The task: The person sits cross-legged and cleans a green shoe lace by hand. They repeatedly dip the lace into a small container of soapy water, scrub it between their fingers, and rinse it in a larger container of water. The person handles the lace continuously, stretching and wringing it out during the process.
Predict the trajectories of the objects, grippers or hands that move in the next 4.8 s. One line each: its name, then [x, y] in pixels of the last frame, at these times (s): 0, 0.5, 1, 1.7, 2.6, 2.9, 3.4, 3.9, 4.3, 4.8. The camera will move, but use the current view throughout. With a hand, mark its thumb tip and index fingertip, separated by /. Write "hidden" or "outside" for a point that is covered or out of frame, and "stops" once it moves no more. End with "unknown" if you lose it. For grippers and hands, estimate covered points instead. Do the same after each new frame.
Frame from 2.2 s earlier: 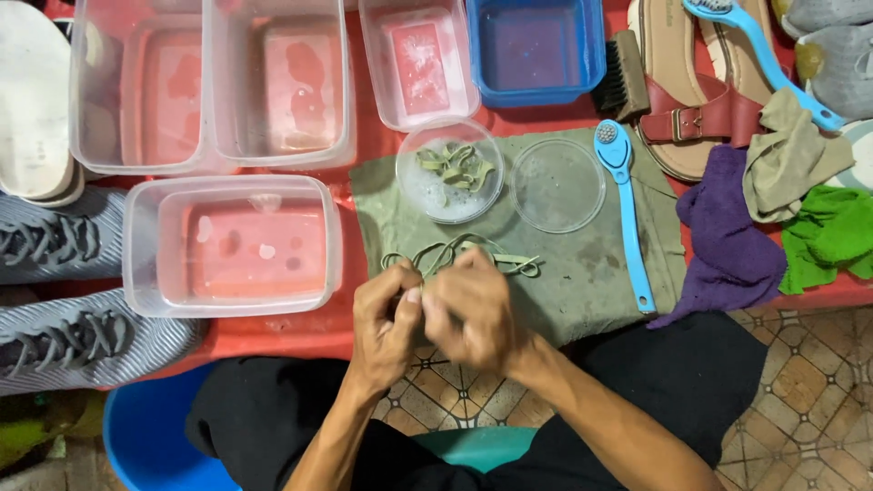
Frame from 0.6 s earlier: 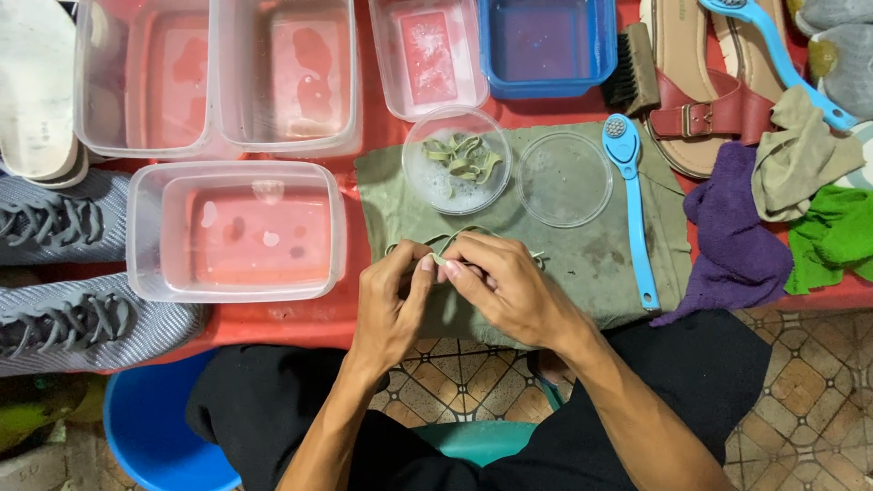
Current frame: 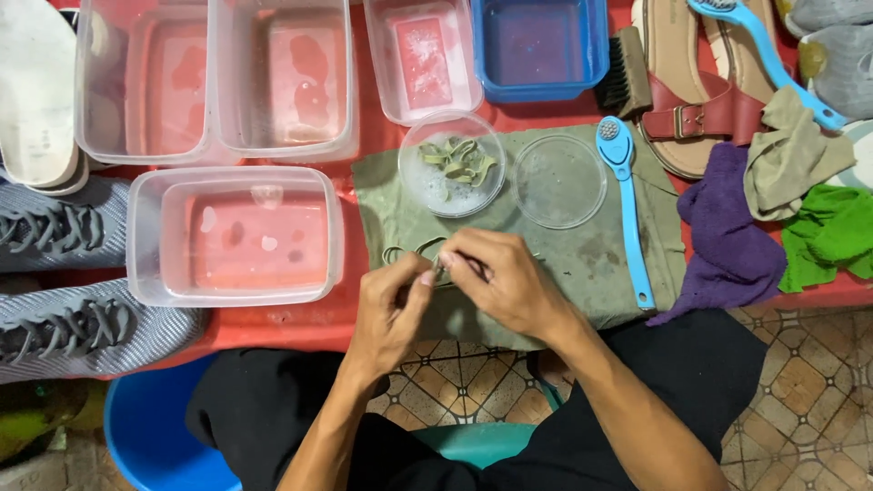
green shoelace: [434, 254] [449, 260] [445, 260] [459, 257] [452, 254] [454, 261] [459, 258] [461, 257] [451, 259] [460, 262]
left hand: [426, 272]/[440, 287] [434, 261]/[441, 261] [434, 263]/[441, 253] [417, 251]/[432, 252] [447, 274]/[453, 269] [410, 256]/[407, 263] [421, 254]/[419, 262] [419, 254]/[417, 274] [411, 250]/[401, 265] [423, 264]/[411, 276]
right hand: [444, 258]/[445, 271] [458, 242]/[464, 264] [453, 250]/[458, 265] [519, 207]/[521, 245] [465, 273]/[470, 290] [513, 237]/[518, 261] [537, 188]/[541, 197] [571, 158]/[593, 183] [633, 150]/[650, 175] [509, 264]/[526, 239]

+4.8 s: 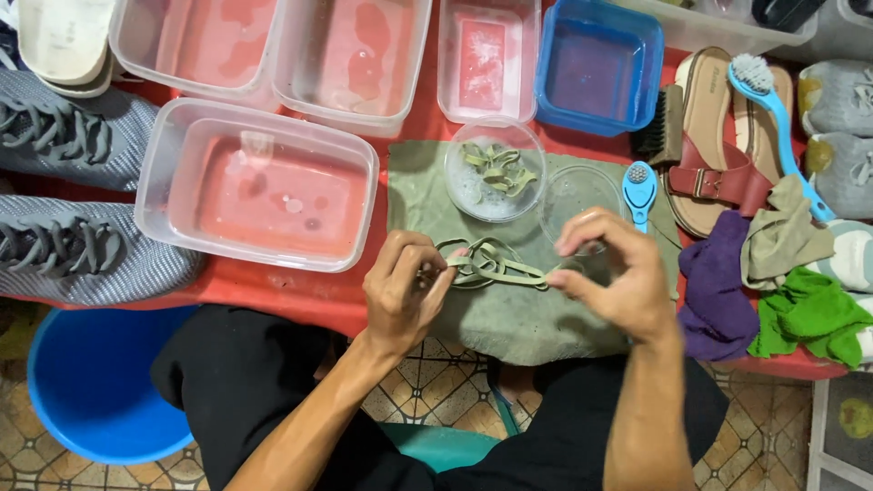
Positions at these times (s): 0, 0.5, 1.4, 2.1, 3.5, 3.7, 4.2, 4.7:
green shoelace: [486, 265] [481, 262] [499, 261] [490, 263] [530, 260] [538, 265] [546, 249] [515, 270]
left hand: [447, 258]/[435, 268] [472, 266]/[464, 259] [477, 260]/[480, 254] [471, 256]/[479, 256] [482, 272]/[474, 276] [474, 275]/[467, 274] [484, 281]/[475, 277] [493, 286]/[504, 272]
right hand: [541, 277]/[560, 256] [511, 258]/[508, 260] [524, 258]/[520, 259] [502, 269]/[495, 264] [709, 235]/[689, 229] [783, 254]/[765, 254] [640, 226]/[631, 254] [541, 259]/[545, 279]

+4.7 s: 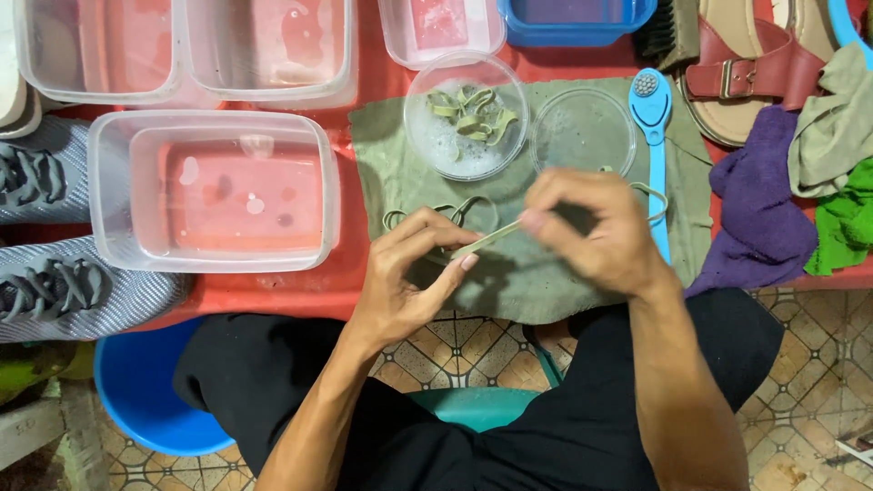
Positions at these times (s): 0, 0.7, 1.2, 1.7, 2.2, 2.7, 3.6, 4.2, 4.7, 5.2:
green shoelace: [496, 233] [589, 185] [581, 182] [581, 188] [601, 179] [508, 224] [600, 183] stops
left hand: [474, 256]/[483, 239] [453, 233]/[454, 219] [429, 225]/[417, 247] [443, 227]/[438, 204] [463, 237]/[457, 235] [440, 249]/[438, 225] [459, 232]/[468, 219] [470, 240]/[473, 231] [467, 244]/[467, 218] [462, 238]/[469, 225]
right hand: [523, 217]/[533, 237] [709, 127]/[714, 160] [686, 130]/[687, 162] [668, 144]/[669, 157] [485, 258]/[486, 222] [525, 220]/[522, 230] [494, 228]/[490, 232] [476, 246]/[477, 237] [482, 233]/[485, 235] [485, 235]/[490, 241]

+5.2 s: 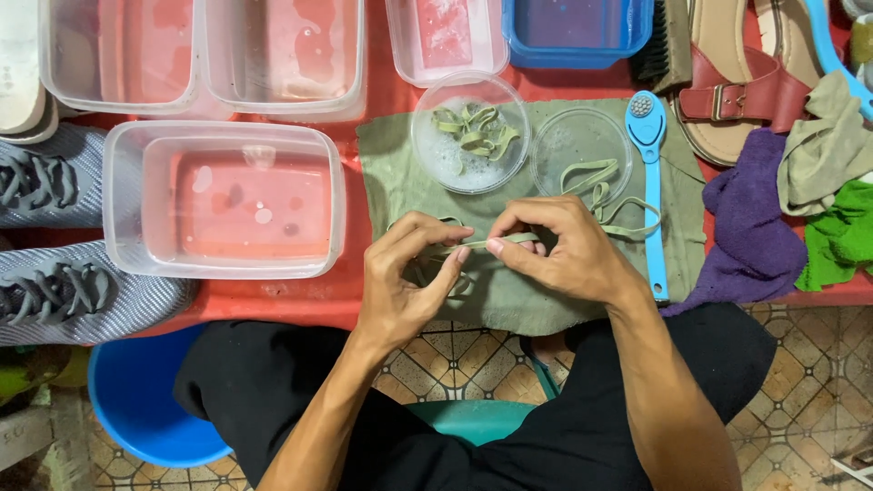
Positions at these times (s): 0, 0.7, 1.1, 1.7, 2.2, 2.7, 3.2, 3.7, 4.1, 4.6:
green shoelace: [597, 199] [600, 187] [602, 192] [570, 213] [568, 214] [567, 205] [601, 191] [597, 187] [594, 189] [522, 215]
left hand: [465, 248]/[473, 236] [463, 249]/[466, 237] [469, 253]/[467, 242] [463, 243]/[461, 232] [453, 239]/[453, 228] [454, 237]/[451, 225] [472, 256]/[470, 238] [457, 236]/[460, 223] [453, 238]/[460, 233] [463, 244]/[464, 237]
right hand: [488, 245]/[493, 252] [507, 235]/[505, 227] [498, 241]/[495, 239] [640, 190]/[638, 204] [626, 192]/[623, 216] [598, 166]/[578, 196] [508, 215]/[514, 237] [519, 241]/[516, 238] [496, 222]/[492, 223] [547, 185]/[532, 212]

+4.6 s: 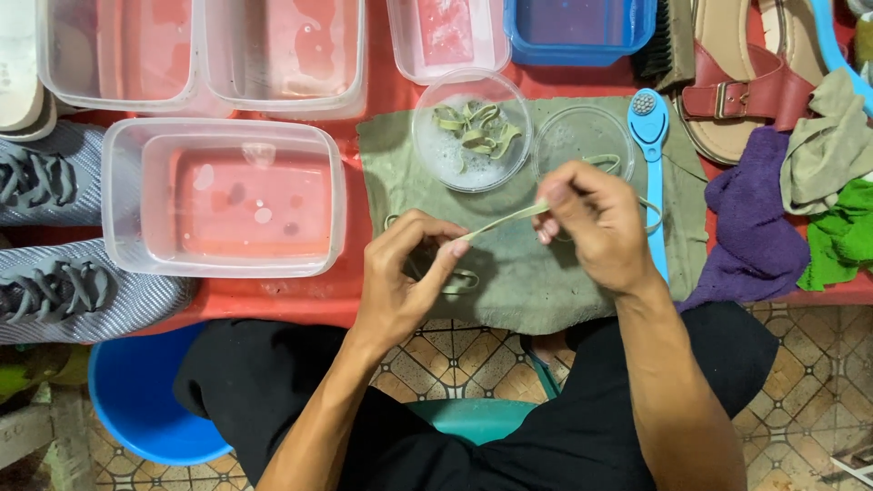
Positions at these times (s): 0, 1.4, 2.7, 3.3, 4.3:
green shoelace: [524, 214] [631, 177] [616, 191] [609, 200] [759, 308]
left hand: [464, 244]/[466, 237] [468, 283]/[502, 243] [456, 241]/[469, 226] [450, 249]/[452, 230] [374, 490]/[379, 477]
right hand: [549, 184]/[534, 212] [530, 206]/[530, 209] [494, 222]/[488, 217] [467, 245]/[457, 243] outside

